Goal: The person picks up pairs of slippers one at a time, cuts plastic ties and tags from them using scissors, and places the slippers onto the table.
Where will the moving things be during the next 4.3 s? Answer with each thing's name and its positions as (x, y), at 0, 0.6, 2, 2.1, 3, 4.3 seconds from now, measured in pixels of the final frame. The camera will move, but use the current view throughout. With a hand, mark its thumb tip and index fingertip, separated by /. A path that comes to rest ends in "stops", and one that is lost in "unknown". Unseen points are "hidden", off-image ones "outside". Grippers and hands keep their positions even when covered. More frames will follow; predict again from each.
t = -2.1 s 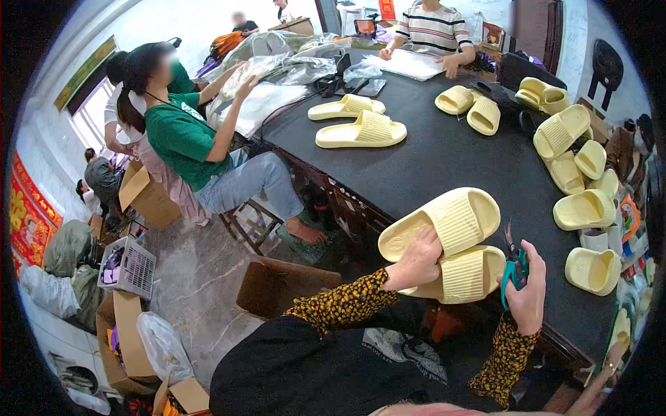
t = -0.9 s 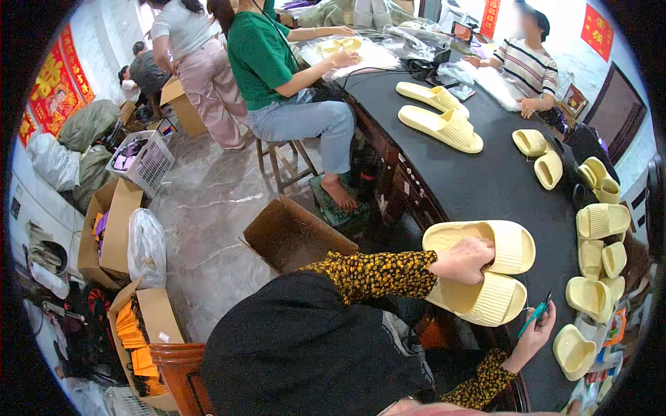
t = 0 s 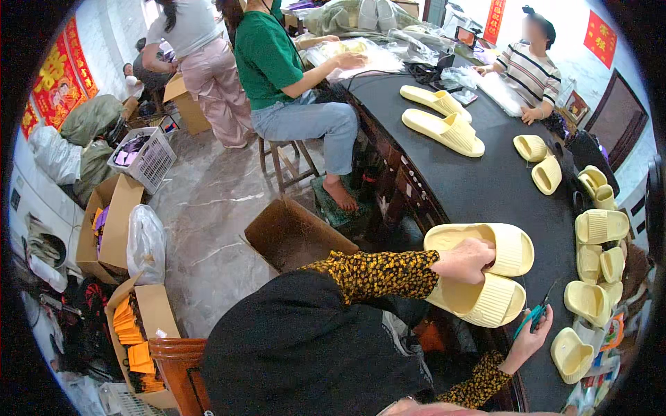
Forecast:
pair of yellow slippers: (481, 272) (485, 271) (488, 272) (488, 272) (521, 253) (528, 283)
teal-handled scissors: (537, 312) (533, 314) (531, 312) (531, 313) (534, 316) (546, 324)
left hand: (478, 273)/(483, 266) (479, 272)/(487, 260) (480, 271)/(482, 262) (479, 271)/(482, 262) (515, 234)/(519, 226) (502, 244)/(502, 239)
right hand: (531, 318)/(547, 307) (527, 316)/(546, 306) (528, 317)/(546, 309) (529, 317)/(546, 309) (527, 318)/(546, 310) (541, 322)/(558, 315)

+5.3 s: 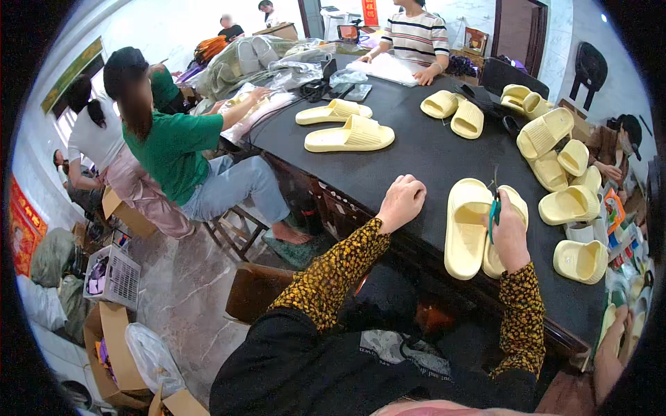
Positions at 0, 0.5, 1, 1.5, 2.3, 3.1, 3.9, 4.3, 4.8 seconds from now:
pair of yellow slippers: (484, 229) (490, 227) (553, 227) (582, 238) (569, 245) (573, 248) (573, 248) hidden hidden
teal-handled scissors: (494, 207) (501, 201) (569, 206) (591, 229) (588, 233) (601, 251) (499, 234) (490, 240) (489, 245)
left hand: (422, 192)/(422, 191) (423, 193)/(422, 193) (423, 193)/(422, 194) (426, 193)/(424, 194) (423, 192)/(422, 193) (424, 193)/(423, 194) (421, 193)/(419, 193) (405, 168)/(407, 165) (334, 127)/(331, 115)
right hand: (489, 216)/(501, 190) (502, 206)/(508, 187) (569, 208)/(580, 188) (592, 229)/(601, 215) (589, 231)/(601, 211) (600, 239)/(609, 225) (491, 235)/(503, 220) (481, 245)/(495, 224) (479, 252)/(494, 228)

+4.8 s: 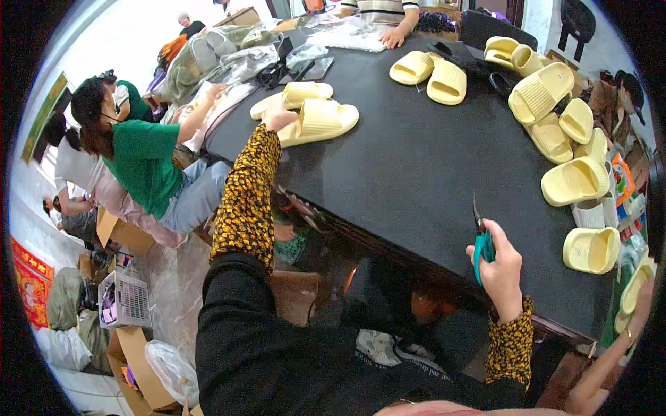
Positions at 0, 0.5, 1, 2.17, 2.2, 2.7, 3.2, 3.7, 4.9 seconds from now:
pair of yellow slippers: (305, 112) (315, 106) (398, 182) (424, 247) (424, 248) (419, 252) (423, 259) (426, 262) (452, 211)
teal-handled scissors: (482, 242) (479, 244) (489, 261) (463, 309) (464, 309) (474, 292) (468, 286) (500, 283) (523, 285)
left hand: (295, 112)/(291, 100) (315, 101)/(309, 100) (381, 174)/(376, 169) (409, 255)/(417, 237) (409, 255)/(418, 239) (405, 274)/(420, 263) (411, 284)/(428, 274) (408, 280)/(424, 267) (464, 196)/(449, 196)
right hand: (470, 250)/(487, 221) (469, 251)/(487, 223) (475, 272)/(496, 242) (451, 323)/(472, 300) (452, 323)/(473, 300) (470, 308)/(488, 283) (466, 303)/(482, 279) (495, 296)/(513, 275) (514, 284)/(533, 267)

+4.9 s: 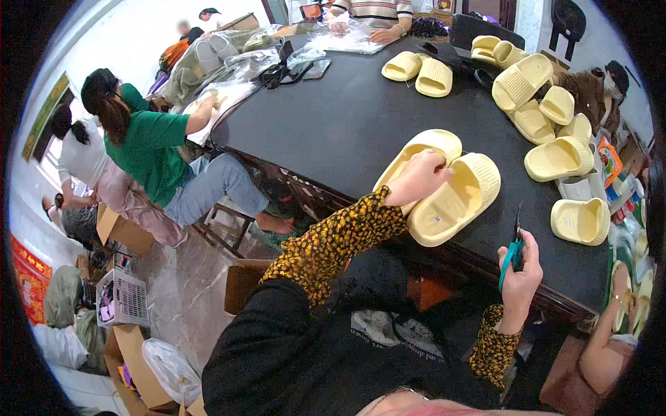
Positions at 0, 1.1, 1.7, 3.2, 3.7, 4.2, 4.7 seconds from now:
teal-handled scissors: (513, 250) (506, 224) (506, 227) (501, 223) (474, 197) (480, 165) (481, 164)
left hand: (449, 170)/(436, 172) (432, 155)/(432, 153) (426, 157)/(427, 155) (421, 177)/(425, 176) (438, 181)/(441, 180) (443, 184)/(444, 182) (445, 190)/(446, 190)
right hand: (504, 250)/(521, 232) (496, 227)/(513, 214) (494, 230)/(513, 215) (493, 226)/(512, 210) (469, 205)/(475, 179) (479, 173)/(484, 151) (477, 167)/(484, 147)

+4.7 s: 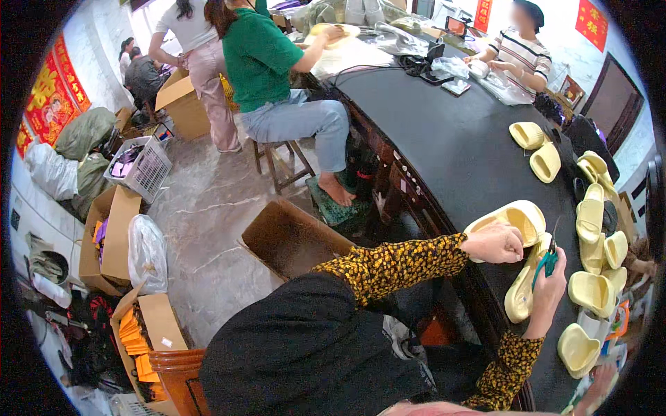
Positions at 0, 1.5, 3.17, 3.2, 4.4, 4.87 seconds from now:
pair of yellow slippers: (517, 253) (524, 263) (577, 325) stops
teal-handled scissors: (548, 258) (544, 242) (599, 317) (600, 319) (532, 293) (531, 292)
left hand: (515, 260)/(514, 260) (502, 237)/(504, 233) (488, 212)/(491, 208) (495, 213)/(498, 209) (540, 362)/(573, 373) (563, 415)/(572, 411)
right hand: (545, 258)/(558, 246) (537, 243)/(554, 236) (597, 324)/(610, 312) (598, 322)/(611, 311) (522, 290)/(536, 282) (522, 290)/(536, 282)

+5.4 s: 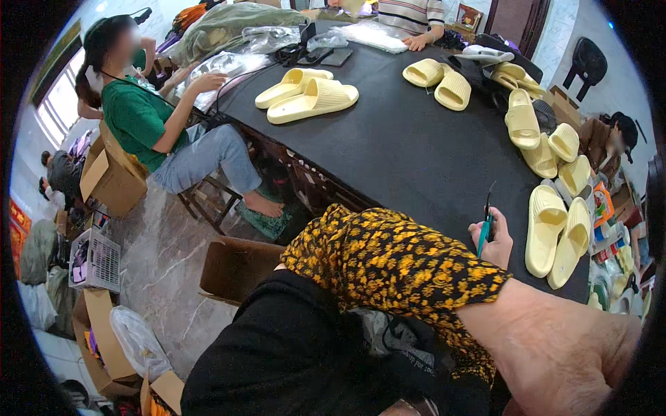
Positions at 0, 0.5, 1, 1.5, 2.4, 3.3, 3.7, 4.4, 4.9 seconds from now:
pair of yellow slippers: (307, 96) (307, 96) (308, 96) (317, 98) (433, 192) (430, 191) (428, 207) (415, 221) (417, 222)
teal-handled scissors: (486, 226) (490, 216) (482, 228) (480, 234) (487, 229) (486, 222) (493, 230) (462, 289) (456, 288)
left hand: (565, 396)/(569, 383) (535, 326)/(531, 328) (303, 93)/(296, 80) (316, 89)/(315, 87) (449, 182)/(432, 178) (449, 182)/(433, 180) (435, 193)/(429, 191) (389, 223)/(405, 213) (390, 229)/(408, 219)
right hand: (474, 226)/(488, 211) (474, 229)/(489, 212) (470, 229)/(482, 212) (466, 236)/(481, 218) (476, 229)/(490, 214) (475, 226)/(494, 209) (479, 235)/(498, 218) (446, 304)/(472, 276) (441, 301)/(464, 278)

